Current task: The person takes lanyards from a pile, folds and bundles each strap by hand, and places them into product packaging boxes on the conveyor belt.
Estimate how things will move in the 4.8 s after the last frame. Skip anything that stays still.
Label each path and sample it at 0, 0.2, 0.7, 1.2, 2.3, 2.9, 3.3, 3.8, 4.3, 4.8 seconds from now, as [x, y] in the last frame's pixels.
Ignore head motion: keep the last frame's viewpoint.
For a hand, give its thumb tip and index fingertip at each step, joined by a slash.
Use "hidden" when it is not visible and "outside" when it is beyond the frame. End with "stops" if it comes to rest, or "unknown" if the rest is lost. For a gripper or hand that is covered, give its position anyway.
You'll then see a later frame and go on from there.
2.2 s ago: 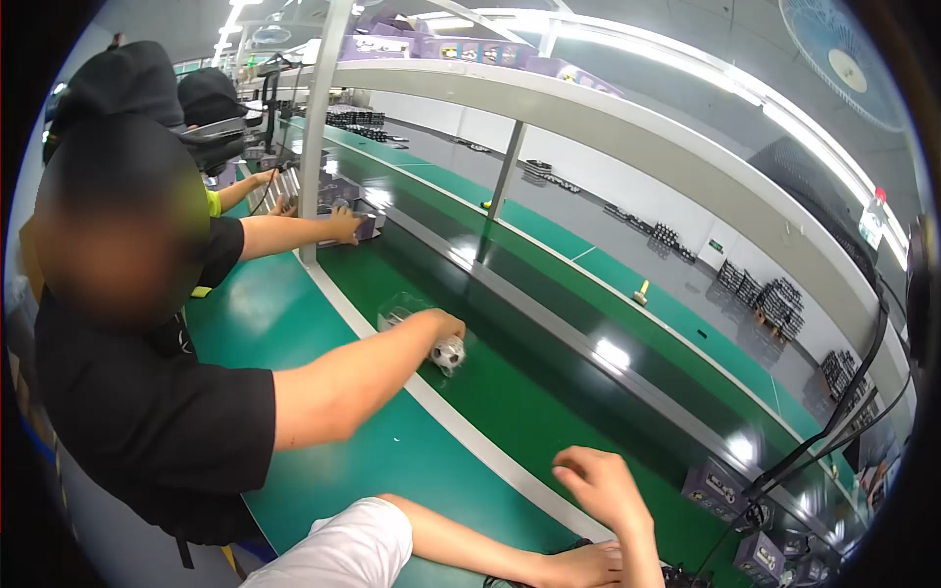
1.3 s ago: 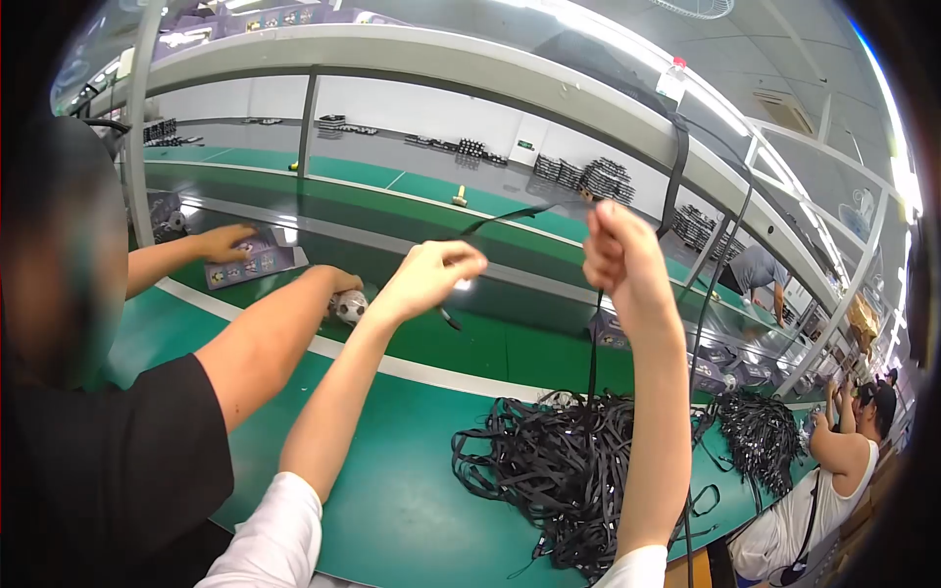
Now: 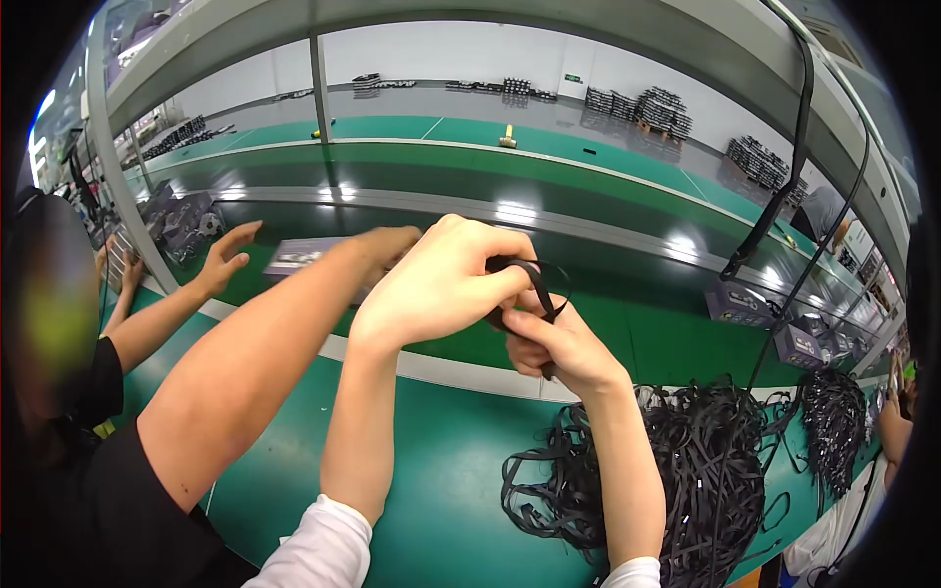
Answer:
black lanyard: [529, 282] [519, 288] [564, 266] [513, 224] [438, 233] [327, 229] [326, 232] hidden hidden hidden
left hand: [516, 280]/[522, 277] [512, 289]/[522, 266] [609, 282]/[598, 275] [503, 214]/[528, 216] [425, 172]/[466, 217] [299, 171]/[319, 217] [307, 171]/[308, 215] [359, 229]/[369, 258] [412, 383]/[396, 376] [383, 374]/[362, 368]
right hand: [513, 304]/[499, 324] [539, 284]/[523, 316] [576, 206]/[572, 232] [530, 243]/[531, 253] [437, 228]/[433, 220] [357, 256]/[383, 225] [332, 247]/[345, 255] [345, 268]/[360, 267] [151, 222]/[149, 171] [79, 316]/[66, 274]

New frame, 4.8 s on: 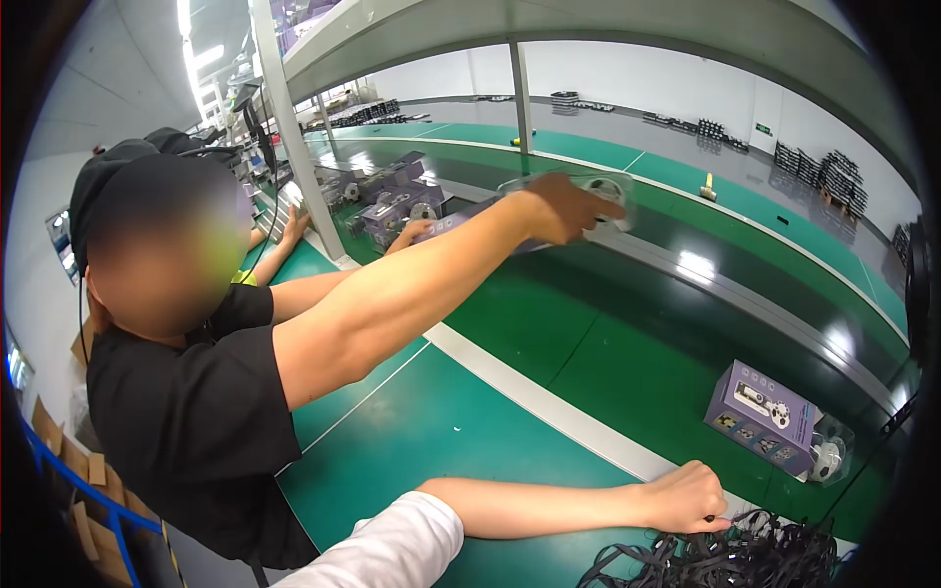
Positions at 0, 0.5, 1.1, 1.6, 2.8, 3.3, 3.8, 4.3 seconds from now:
black lanyard: hidden hidden hidden [567, 330] [482, 175] [448, 297] [514, 243] [538, 229]
left hand: [720, 524]/[695, 511] [694, 516]/[669, 499] [662, 354]/[672, 329] [656, 312]/[639, 308] [604, 258]/[578, 287] [580, 275]/[574, 279] [581, 262]/[610, 208] [675, 297]/[676, 222]

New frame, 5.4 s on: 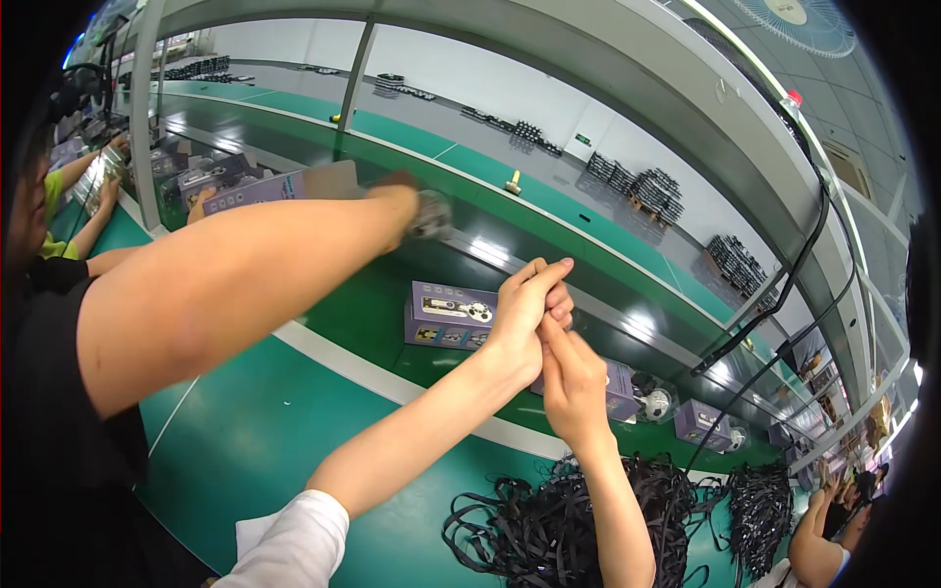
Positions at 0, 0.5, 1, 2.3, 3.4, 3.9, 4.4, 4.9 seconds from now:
black lanyard: hidden hidden hidden [679, 434] [722, 217] [566, 205] [476, 211] [527, 265]
left hand: [566, 260]/[540, 287] [639, 323]/[608, 365] [561, 290]/[550, 288] [585, 515]/[607, 494] [409, 180]/[540, 118] [501, 215]/[491, 249] [441, 176]/[488, 192] [525, 260]/[497, 240]
right hand: [543, 349]/[543, 316] [495, 445]/[490, 436] [491, 454]/[495, 440] [772, 291]/[747, 288] [758, 151]/[736, 167] [699, 175]/[681, 191] [545, 319]/[540, 250] [512, 285]/[496, 287]

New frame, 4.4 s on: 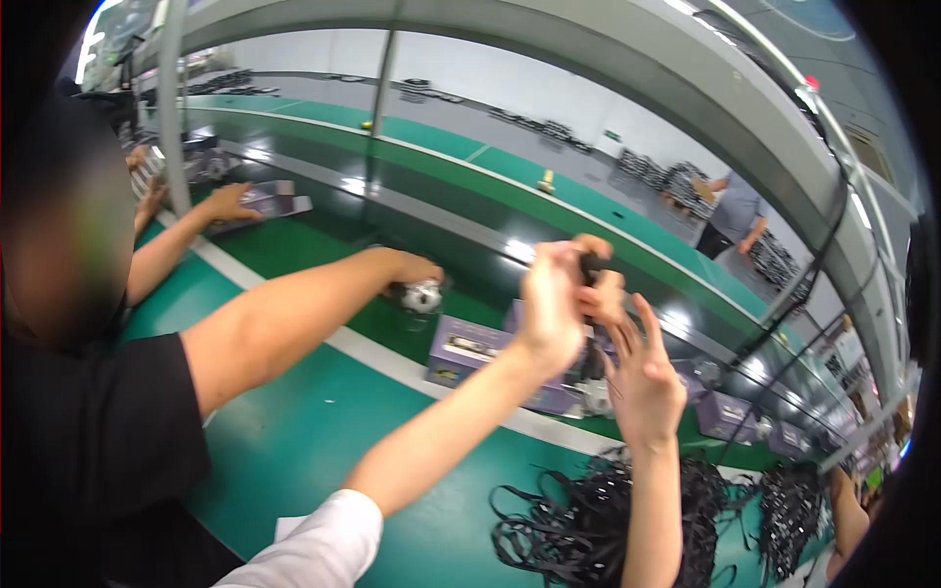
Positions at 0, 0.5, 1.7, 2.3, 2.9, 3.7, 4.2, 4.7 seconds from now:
black lanyard: [591, 270] [626, 318] [543, 284] hidden hidden [512, 299] stops
black lanyard: hidden hidden hidden hidden hidden [523, 294] [405, 244] [472, 219]
left hand: [565, 240]/[607, 258] [651, 332]/[621, 307] [576, 302]/[545, 306] [581, 318]/[552, 344] [541, 315]/[541, 309] [542, 395]/[586, 418] [399, 156]/[395, 198] [411, 180]/[451, 123]
right hand: [651, 369]/[636, 297] [619, 334]/[601, 333] [603, 335]/[587, 350] [572, 334]/[554, 350] [497, 359]/[498, 364] [613, 145]/[598, 162] [469, 327]/[474, 350] [503, 183]/[507, 203]

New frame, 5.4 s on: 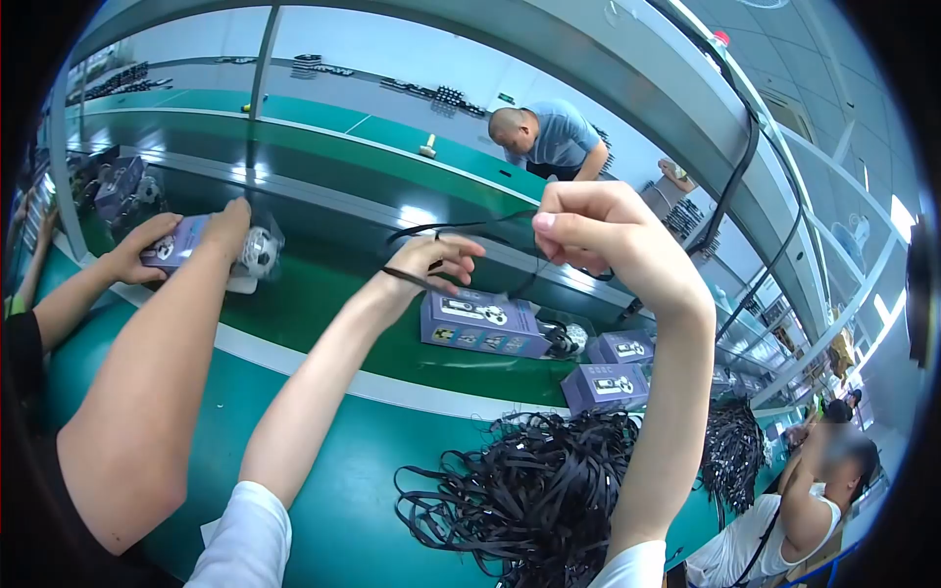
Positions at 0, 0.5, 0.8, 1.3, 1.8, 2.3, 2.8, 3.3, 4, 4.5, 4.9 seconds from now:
black lanyard: [463, 226] [485, 255] [429, 216] [446, 232] [423, 287] [436, 312] [436, 329] stops
black lanyard: hidden hidden hidden hidden hidden hidden hidden hidden [357, 233] [409, 217] [423, 156]
left hand: [460, 249]/[478, 257] [541, 301]/[530, 328] [418, 193]/[416, 214] [451, 223]/[436, 244] [418, 294]/[416, 285] [457, 291]/[460, 274] [475, 316]/[475, 305] [440, 228]/[444, 237] [360, 196]/[386, 160] [408, 227]/[423, 119] [381, 164]/[402, 193]
right hand: [541, 218]/[562, 250] [511, 166]/[511, 199] [539, 217]/[529, 239] [423, 297]/[418, 271] [458, 271]/[458, 276] [461, 318]/[462, 306] [411, 472]/[424, 450] [405, 466]/[414, 458] [370, 380]/[360, 389] [416, 169]/[410, 181] [512, 163]/[494, 174]

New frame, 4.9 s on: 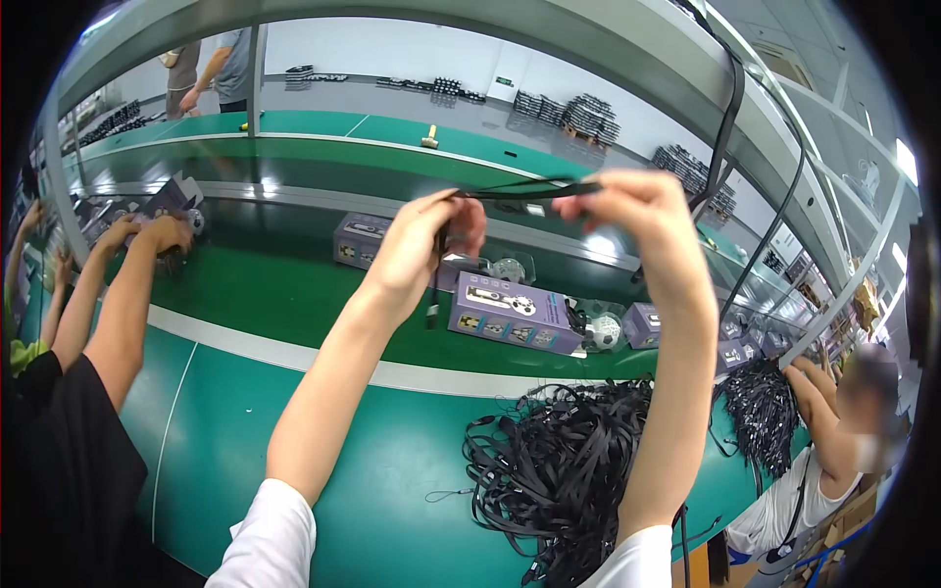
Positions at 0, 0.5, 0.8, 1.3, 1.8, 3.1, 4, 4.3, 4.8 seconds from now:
black lanyard: [500, 193] [487, 269] [484, 248] [503, 221] [452, 232] hidden [429, 238] [431, 227] [483, 284]
black lanyard: hidden hidden hidden hidden hidden hidden hidden [564, 300] [546, 368]
left hand: [455, 197]/[478, 222] [502, 243]/[533, 238] [455, 282]/[470, 229] [505, 242]/[512, 261] [482, 207]/[472, 236] [509, 247]/[497, 274] [464, 214]/[425, 253] [434, 189]/[422, 234] [508, 289]/[513, 275]
right hand: [586, 202]/[569, 209] [449, 305]/[439, 299] [531, 229]/[521, 246] [524, 195]/[515, 214] [465, 299]/[457, 279] [463, 398]/[468, 400] [622, 289]/[627, 291] [575, 279]/[566, 282] [561, 355]/[545, 359]

